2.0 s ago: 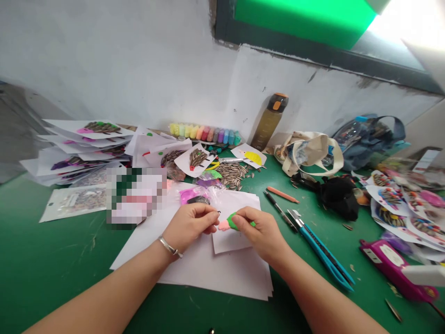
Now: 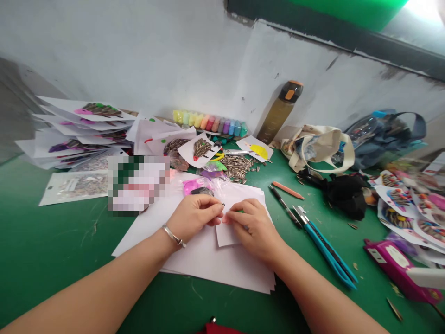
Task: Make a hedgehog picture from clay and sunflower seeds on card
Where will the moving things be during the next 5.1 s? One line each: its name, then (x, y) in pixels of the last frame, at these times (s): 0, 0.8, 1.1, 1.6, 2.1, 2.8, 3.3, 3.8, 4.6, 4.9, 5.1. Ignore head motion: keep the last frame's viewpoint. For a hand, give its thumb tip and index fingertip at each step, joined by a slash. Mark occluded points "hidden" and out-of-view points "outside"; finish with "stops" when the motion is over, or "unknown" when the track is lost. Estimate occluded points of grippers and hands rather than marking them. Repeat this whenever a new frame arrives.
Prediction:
white card with green and pink clay hedgehog: (236, 221) (236, 221) (236, 221) (236, 221) (236, 221) (236, 221) (236, 221) (250, 219) (248, 225) (247, 223) (244, 213)
right hand: (235, 221)/(224, 222) (232, 226)/(222, 227) (240, 224)/(225, 219) (243, 220)/(228, 222) (239, 222)/(227, 224) (240, 224)/(227, 227) (262, 205)/(250, 202) (268, 200)/(254, 190) (258, 204)/(250, 205) (260, 203)/(256, 209) (264, 199)/(257, 202)

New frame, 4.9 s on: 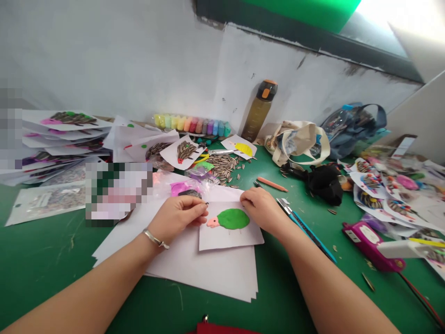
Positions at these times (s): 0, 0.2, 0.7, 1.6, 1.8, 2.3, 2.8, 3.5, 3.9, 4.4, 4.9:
white card with green and pink clay hedgehog: (232, 221) (229, 211) (229, 215) stops
small pinch of black clay: (207, 204) (207, 203) (213, 211) (217, 217) (216, 215) (215, 216) (216, 220) (216, 221) (215, 222) (206, 206) (205, 206)
left hand: (211, 205)/(207, 209) (210, 205)/(207, 207) (216, 214)/(216, 217) (218, 220)/(219, 225) (218, 218)/(219, 221) (217, 218)/(219, 219) (219, 220)/(220, 221) (222, 221)/(221, 224) (219, 225)/(218, 230) (210, 205)/(208, 214) (210, 205)/(206, 210)
right hand: (246, 200)/(242, 206) (249, 196)/(243, 199) (221, 218)/(211, 213) (222, 214)/(215, 214) (223, 213)/(215, 216) (224, 215)/(216, 217) (221, 220)/(211, 222) (220, 220)/(214, 226) (221, 224)/(216, 230) (229, 202)/(232, 216) (226, 207)/(227, 214)

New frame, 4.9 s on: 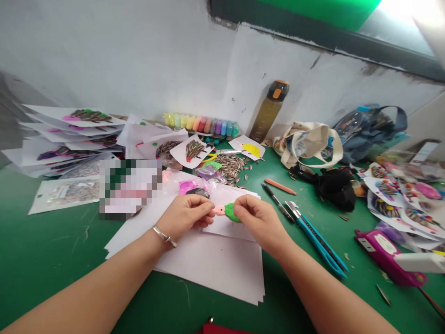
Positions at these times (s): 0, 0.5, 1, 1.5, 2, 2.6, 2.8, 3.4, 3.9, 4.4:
right hand: (235, 207)/(235, 214) (235, 210)/(233, 214) (237, 207)/(229, 210) (239, 204)/(233, 206) (238, 204)/(234, 211) (222, 204)/(219, 211) (221, 206)/(219, 212) (232, 208)/(218, 212) (225, 201)/(218, 200) (221, 205)/(214, 207)

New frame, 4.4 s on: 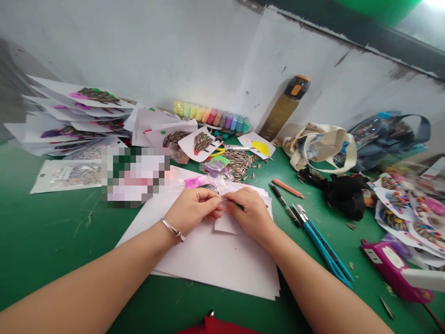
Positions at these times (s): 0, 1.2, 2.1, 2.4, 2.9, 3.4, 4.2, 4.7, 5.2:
right hand: (228, 202)/(221, 202) (239, 210)/(224, 204) (242, 209)/(224, 203) (245, 208)/(227, 203) (244, 209)/(228, 205) (243, 210)/(226, 207) (243, 206)/(226, 202) (243, 206)/(227, 201) (237, 207)/(221, 202)

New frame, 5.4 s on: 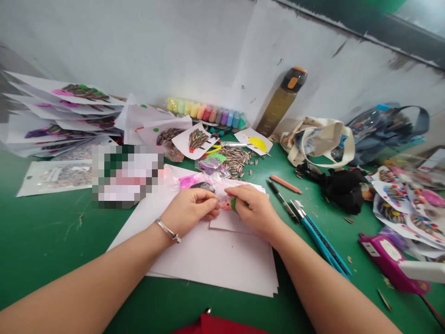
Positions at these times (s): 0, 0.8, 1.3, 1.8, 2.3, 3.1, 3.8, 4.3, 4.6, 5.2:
right hand: (240, 200)/(223, 194) (239, 203)/(223, 207) (240, 203)/(223, 207) (242, 202)/(224, 199) (240, 202)/(222, 199) (247, 199)/(232, 195) (240, 203)/(224, 204) (240, 202)/(224, 205) (241, 201)/(224, 204) (252, 189)/(238, 183)

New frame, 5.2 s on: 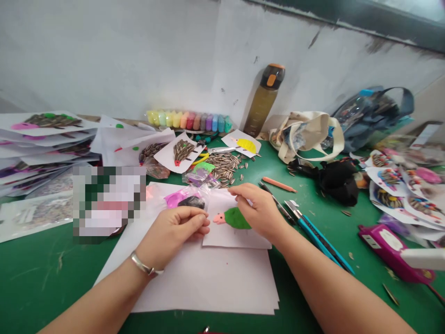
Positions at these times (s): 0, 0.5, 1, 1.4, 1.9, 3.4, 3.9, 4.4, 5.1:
black clay lump in clear plastic wrap: (191, 203) (191, 203) (191, 203) (193, 206) (189, 202) (198, 226) (198, 226) (192, 217) (192, 217)
small pinch of black clay: (207, 215) (208, 223) (228, 198) (225, 202) (220, 193) (209, 218) (209, 221) stops
left hand: (210, 216)/(209, 218) (217, 225)/(217, 239) (201, 213)/(205, 219) (195, 213)/(195, 192) (190, 209)/(189, 180) (204, 228)/(213, 206) (208, 227)/(213, 212) (204, 225)/(208, 227) (203, 227)/(206, 232)
right hand: (243, 199)/(227, 195) (213, 228)/(203, 230) (232, 199)/(230, 203) (228, 202)/(226, 204) (225, 196)/(222, 198) (214, 219)/(212, 221) (211, 222)/(209, 223) (211, 224)/(207, 228) (214, 222)/(209, 228)

